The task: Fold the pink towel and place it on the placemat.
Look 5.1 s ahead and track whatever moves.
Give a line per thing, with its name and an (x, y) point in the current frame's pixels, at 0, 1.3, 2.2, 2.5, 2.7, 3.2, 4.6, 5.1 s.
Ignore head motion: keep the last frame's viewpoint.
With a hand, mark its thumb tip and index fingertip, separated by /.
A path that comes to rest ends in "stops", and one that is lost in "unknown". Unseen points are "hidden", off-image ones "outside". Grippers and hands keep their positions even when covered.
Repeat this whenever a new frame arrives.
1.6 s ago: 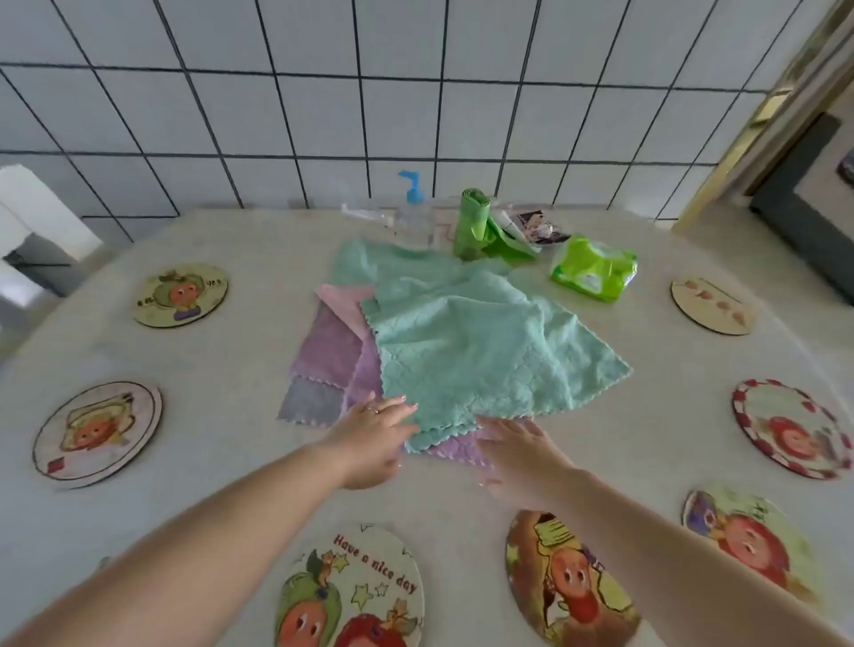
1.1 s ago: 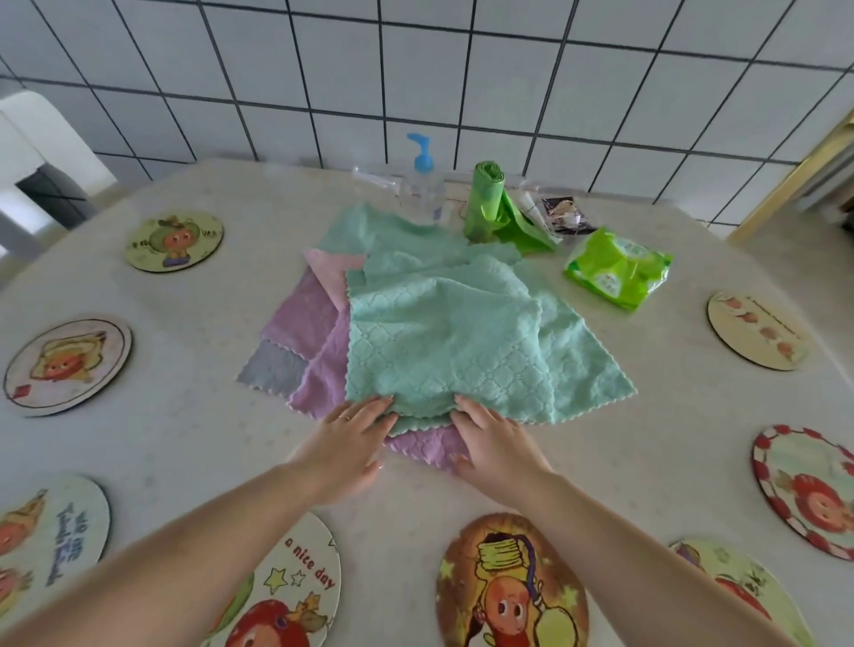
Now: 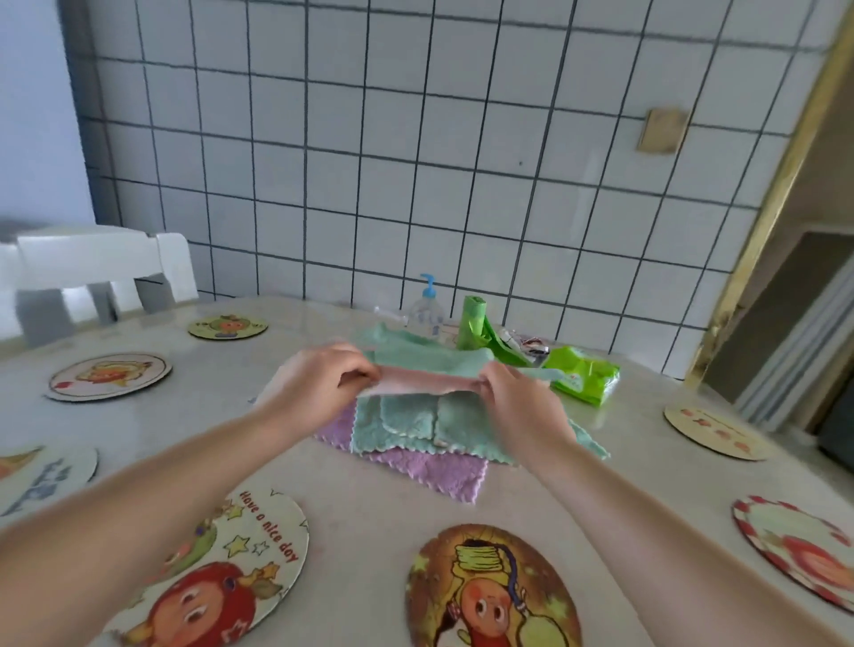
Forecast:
pink towel with green reverse side: (427, 371) (411, 364) (412, 560) (421, 547) (422, 542) (421, 541) (418, 543) (405, 535)
left hand: (371, 380)/(379, 375) (276, 287)/(276, 290) (291, 493)/(293, 506) (319, 469)/(311, 475) (322, 465)/(315, 470) (325, 464)/(315, 460) (383, 550)/(392, 524) (394, 590)/(408, 572)
right hand: (481, 377)/(483, 388) (525, 310)/(515, 321) (518, 532)/(526, 564) (519, 517)/(538, 539) (519, 511)/(536, 528) (517, 504)/(523, 498) (450, 520)/(455, 485) (411, 486)/(410, 495)

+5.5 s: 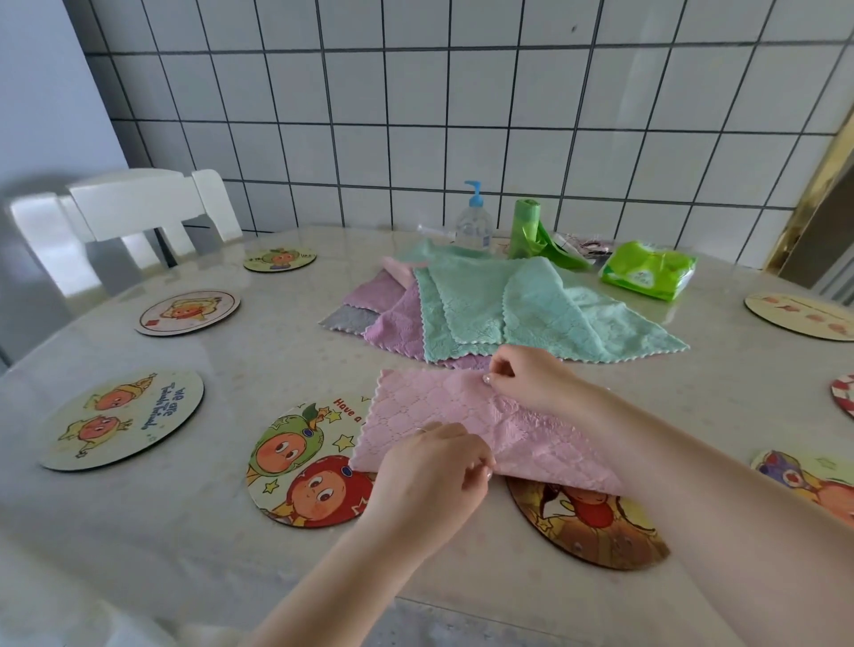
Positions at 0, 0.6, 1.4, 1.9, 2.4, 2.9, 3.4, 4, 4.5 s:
pink towel with green reverse side: (491, 427) (488, 467) (508, 471) (521, 497) (525, 530) (523, 531) (513, 522) (517, 533) (520, 508)
left hand: (484, 456)/(494, 460) (430, 430)/(422, 405) (451, 448)/(454, 417) (451, 498)/(479, 477) (428, 589)/(468, 551) outside/(471, 644) (447, 642)/(436, 638) (471, 624)/(504, 598) (473, 470)/(452, 382)
right hand: (488, 379)/(493, 383) (497, 400)/(468, 393) (580, 445)/(562, 394) (576, 523)/(551, 458) (627, 620)/(561, 573) outside/(592, 633) outside/(548, 573) (593, 615)/(575, 588) (558, 461)/(605, 486)

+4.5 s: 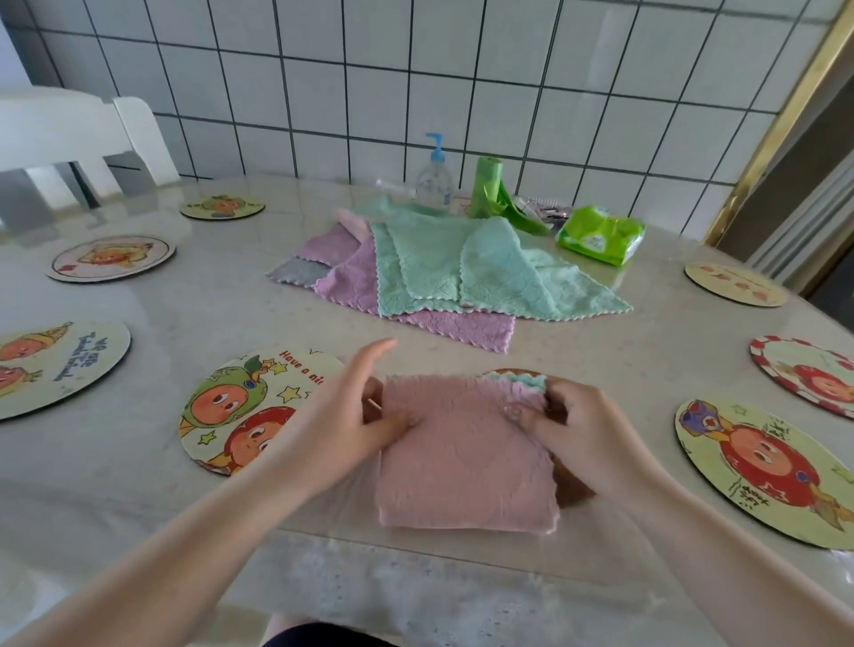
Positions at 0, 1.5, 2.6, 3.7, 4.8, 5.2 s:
pink towel with green reverse side: (466, 454) (459, 438) (457, 444) (416, 300) (216, 185) (221, 196)
left hand: (421, 419)/(403, 331) (404, 479)/(429, 406) (412, 459)/(402, 412) (357, 323)/(377, 275) (173, 179)/(196, 164) (185, 188)/(208, 183)
right hand: (504, 409)/(547, 431) (491, 382)/(497, 356) (503, 437)/(501, 392) (448, 324)/(437, 276) (237, 199)/(242, 182) (237, 206)/(244, 192)

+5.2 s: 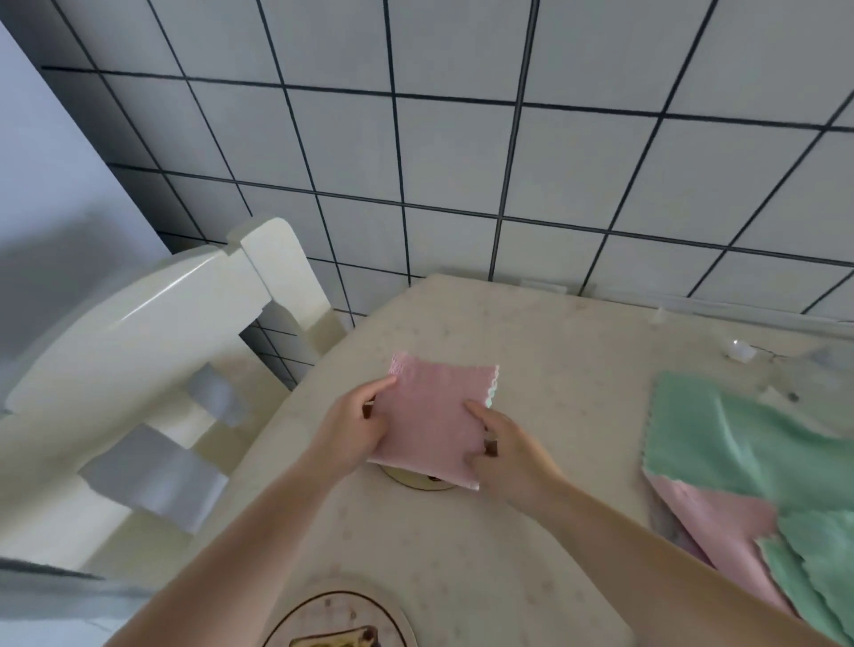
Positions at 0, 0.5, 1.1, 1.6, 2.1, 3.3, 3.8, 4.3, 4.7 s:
pink towel with green reverse side: (825, 558) (825, 558) (825, 558) (825, 558) (825, 558) (838, 607) outside outside outside
left hand: (380, 422)/(402, 380) (421, 436)/(412, 406) (497, 511)/(500, 493) outside outside outside outside unknown
right hand: (470, 455)/(463, 396) (461, 447)/(457, 403) (577, 582)/(546, 528) outside outside outside unknown

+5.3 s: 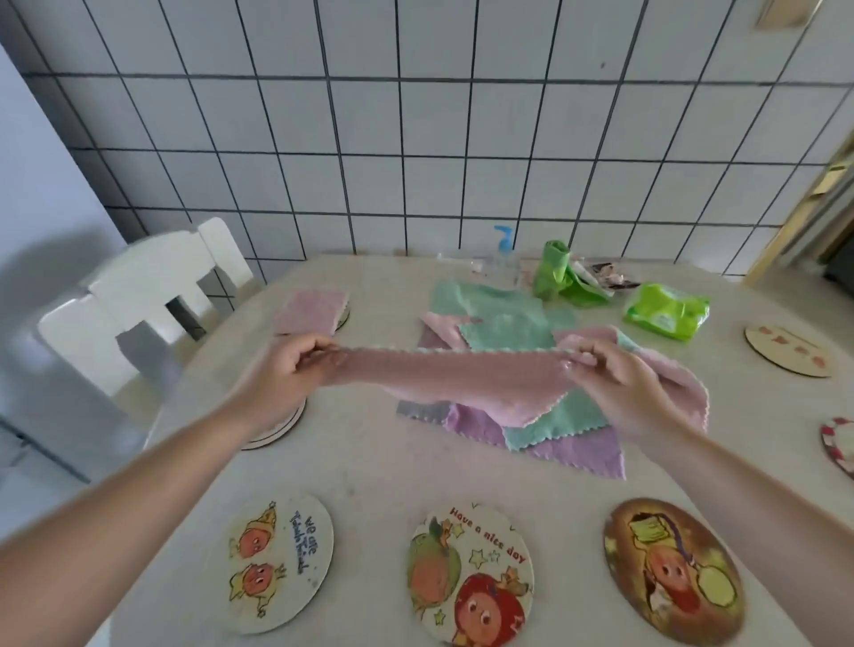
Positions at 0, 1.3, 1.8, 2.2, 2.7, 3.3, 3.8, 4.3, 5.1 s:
pink towel with green reverse side: (460, 378) (441, 547) (445, 546) (445, 547) (445, 547) (442, 539) (439, 546) (440, 540) (428, 518)
left hand: (340, 356)/(351, 359) (360, 481)/(356, 488) (366, 469)/(359, 464) (369, 463)/(354, 438) (371, 464)/(359, 436) (436, 548)/(432, 505) (382, 515)/(366, 471) (419, 581)/(423, 572) (381, 543)/(385, 543)
right hand: (559, 364)/(558, 366) (534, 512)/(525, 514) (539, 499)/(532, 499) (533, 491)/(534, 496) (530, 488)/(534, 498) (445, 538)/(457, 509) (486, 542)/(512, 511) (434, 468)/(427, 462) (441, 458)/(442, 459)

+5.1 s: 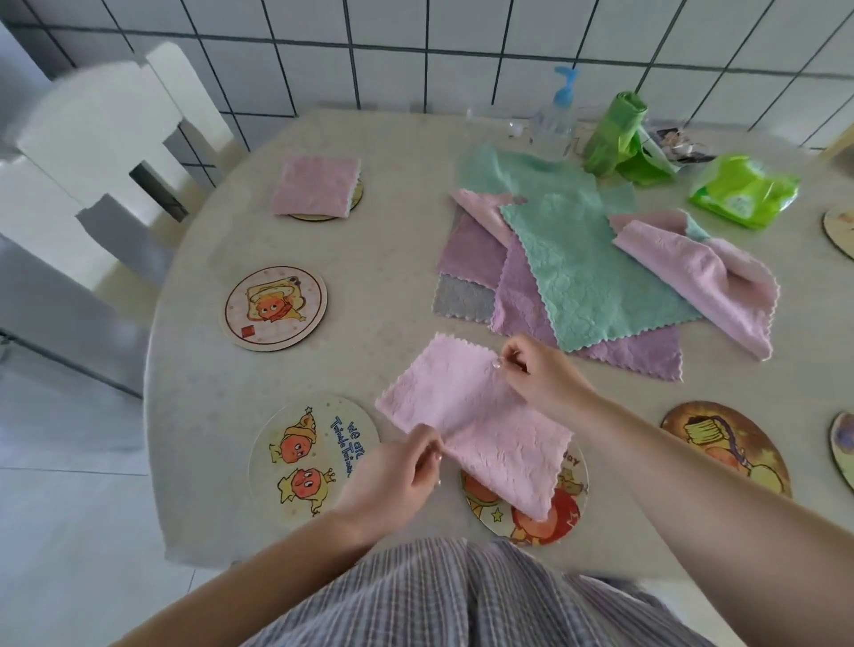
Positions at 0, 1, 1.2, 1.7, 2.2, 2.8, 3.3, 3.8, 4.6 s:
pink towel with green reverse side: (474, 420) (432, 467) (431, 474) (432, 471) (434, 428) (435, 411) stops
left hand: (440, 454)/(443, 453) (393, 469)/(400, 431) (388, 503)/(387, 453) (373, 517)/(389, 492) (391, 475)/(403, 449) (394, 400)/(386, 383) (393, 406)/(396, 370) (432, 419)/(408, 382) (389, 417)/(388, 379)
right hand: (498, 366)/(501, 367) (474, 479)/(473, 431) (473, 504)/(480, 452) (492, 530)/(467, 504) (488, 472)/(492, 488) (477, 405)/(482, 411) (473, 405)/(470, 373) (443, 418)/(443, 387) (483, 409)/(481, 385)

